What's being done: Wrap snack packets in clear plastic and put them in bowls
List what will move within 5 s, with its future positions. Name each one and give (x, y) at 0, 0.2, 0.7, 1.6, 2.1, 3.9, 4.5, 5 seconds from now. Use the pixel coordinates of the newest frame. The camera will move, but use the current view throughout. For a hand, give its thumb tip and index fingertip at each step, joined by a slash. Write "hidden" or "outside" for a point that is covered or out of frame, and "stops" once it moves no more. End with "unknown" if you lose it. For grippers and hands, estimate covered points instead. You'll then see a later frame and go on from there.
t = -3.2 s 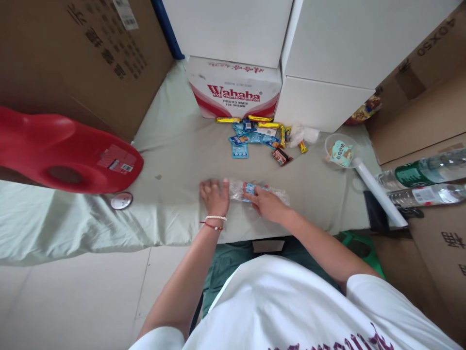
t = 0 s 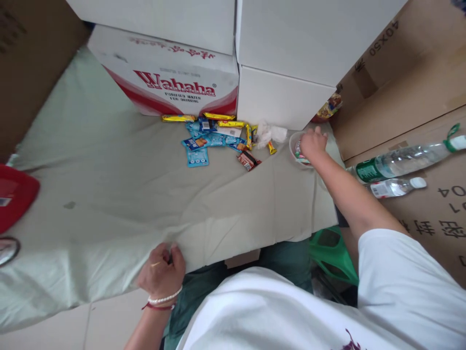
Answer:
clear plastic sheet: (264, 133) (264, 133) (255, 159) (232, 226) (236, 229) (257, 199) (259, 213) (205, 208)
left hand: (173, 247)/(172, 249) (178, 248)/(171, 271) (168, 253)/(168, 255) (233, 223)/(231, 226) (233, 243)/(226, 239) unknown
right hand: (300, 137)/(300, 142) (296, 121)/(295, 127) unknown

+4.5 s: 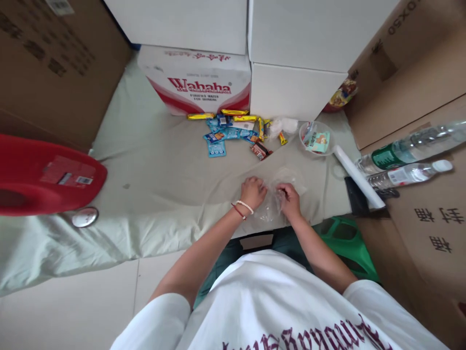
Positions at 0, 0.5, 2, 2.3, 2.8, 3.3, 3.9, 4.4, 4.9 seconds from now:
clear plastic sheet: (271, 197) (222, 190) (239, 196) (238, 198) (224, 208) stops
dark blue snack packet: (222, 121) (222, 121) (222, 121) (222, 121) (222, 121) (222, 121) (217, 118) (224, 171) (226, 188)
brown snack packet: (260, 151) (260, 151) (260, 151) (260, 151) (260, 151) (267, 151) (273, 153) stops
left hand: (267, 188)/(264, 191) (206, 184)/(204, 194) (225, 204)/(222, 187) (220, 197)/(217, 182) (222, 198)/(216, 178) stops
right hand: (279, 190)/(276, 190) (229, 183)/(231, 176) (275, 220)/(265, 210) (270, 192)/(262, 188) (274, 153)/(273, 153) (268, 156)/(267, 148) (215, 120)/(226, 117) (240, 175)/(232, 165) (245, 191)/(240, 179)

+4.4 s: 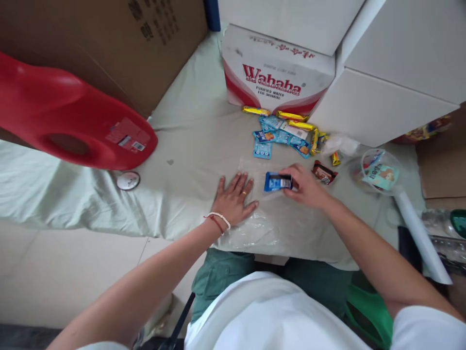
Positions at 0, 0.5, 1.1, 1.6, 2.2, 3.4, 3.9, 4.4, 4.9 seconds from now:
clear plastic sheet: (264, 214) (264, 214) (264, 214) (264, 214) (264, 214) (264, 214) (271, 224) (258, 214) (259, 212)
dark blue snack packet: (278, 182) (275, 201) (292, 212) stops
brown snack packet: (324, 173) (324, 173) (331, 177) (273, 199) (264, 200) (269, 203) (269, 203) (269, 201) (272, 200)
left hand: (255, 203)/(253, 179) (255, 201)/(251, 178) (256, 202)/(251, 178) (255, 201)/(251, 178) (256, 202)/(251, 179) (241, 198)/(246, 179) (236, 195)/(232, 184) (233, 211)/(250, 201) (223, 218)/(242, 206)
right hand: (283, 186)/(277, 171) (280, 203)/(278, 188) (326, 181)/(331, 176) (274, 209)/(274, 189) (271, 205)/(267, 196) (289, 221)/(289, 204) (302, 219)/(291, 220) (272, 208)/(267, 194) (279, 209)/(273, 202)

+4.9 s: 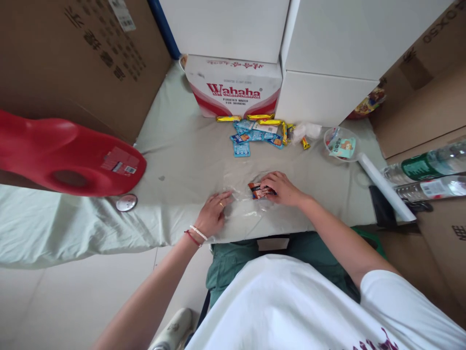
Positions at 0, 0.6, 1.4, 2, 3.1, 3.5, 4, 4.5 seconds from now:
clear plastic sheet: (248, 199) (255, 197) (247, 185) (255, 182) (250, 181) (253, 182) (264, 183) (252, 183)
dark blue snack packet: (268, 187) (268, 187) (268, 187) (269, 190) (255, 188) (254, 189) (269, 189) hidden
left hand: (220, 215)/(235, 201) (234, 213)/(235, 209) (219, 202)/(216, 192) (262, 196)/(269, 190) (239, 188)/(243, 186) (246, 181)/(240, 183) (264, 200)/(274, 188) (259, 202)/(270, 191)
right hand: (266, 196)/(260, 190) (277, 215)/(273, 206) (268, 177)/(266, 180) (273, 162)/(274, 162) (259, 192)/(247, 190) (258, 193)/(247, 192) (278, 188)/(275, 184) (256, 179)/(255, 180)

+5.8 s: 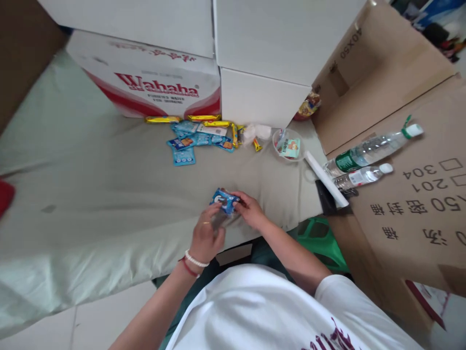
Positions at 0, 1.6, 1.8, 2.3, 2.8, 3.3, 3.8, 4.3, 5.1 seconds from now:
clear plastic sheet: (226, 202) (296, 136) stops
dark blue snack packet: (226, 202) (296, 136) stops
clear plastic sheet: (256, 133) (246, 136) (243, 151) (241, 227) (214, 227) (213, 225) (201, 228) (197, 212) (228, 210)
left hand: (219, 226)/(222, 211) (154, 245)/(149, 245) (154, 243)/(151, 244) (230, 231)/(230, 219) (192, 214)/(192, 213) (186, 218)/(196, 215) (217, 219)/(216, 225) (157, 210)/(157, 216) (189, 226)/(182, 205)
right hand: (233, 201)/(229, 193) (248, 134)/(249, 135) (249, 156)/(256, 157) (249, 219)/(256, 220) (249, 215)/(251, 214) (225, 201)/(231, 202) (220, 216)/(224, 216) (242, 194)/(245, 195) (274, 214)/(262, 207)

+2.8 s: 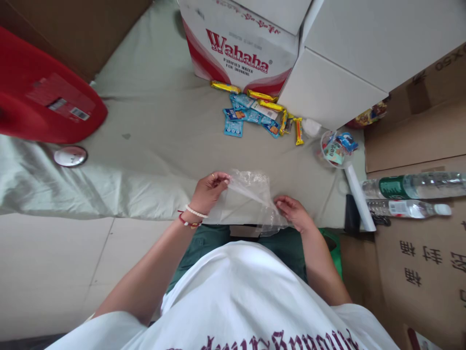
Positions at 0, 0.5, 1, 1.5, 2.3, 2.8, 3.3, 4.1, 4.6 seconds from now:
clear plastic sheet: (248, 199) (251, 197) (244, 195) (239, 181) (263, 189) (261, 189) (250, 188) stops
flat white packet: (265, 110) (265, 110) (265, 110) (265, 110) (265, 110) (265, 110) (265, 110) (263, 111) (279, 194)
left hand: (232, 181)/(230, 180) (228, 182)/(235, 183) (253, 194)/(248, 198) (202, 167)/(200, 172) (222, 190)/(221, 170) (258, 185)/(259, 168) (234, 177)/(233, 158) (240, 183)/(233, 158) (237, 179)/(234, 157)
right hand: (278, 201)/(277, 202) (260, 180)/(264, 184) (257, 192)/(256, 193) (276, 180)/(277, 182) (297, 210)/(288, 199) (263, 187)/(262, 173) (290, 162)/(289, 155) (271, 125)/(268, 129) (288, 203)/(283, 206)

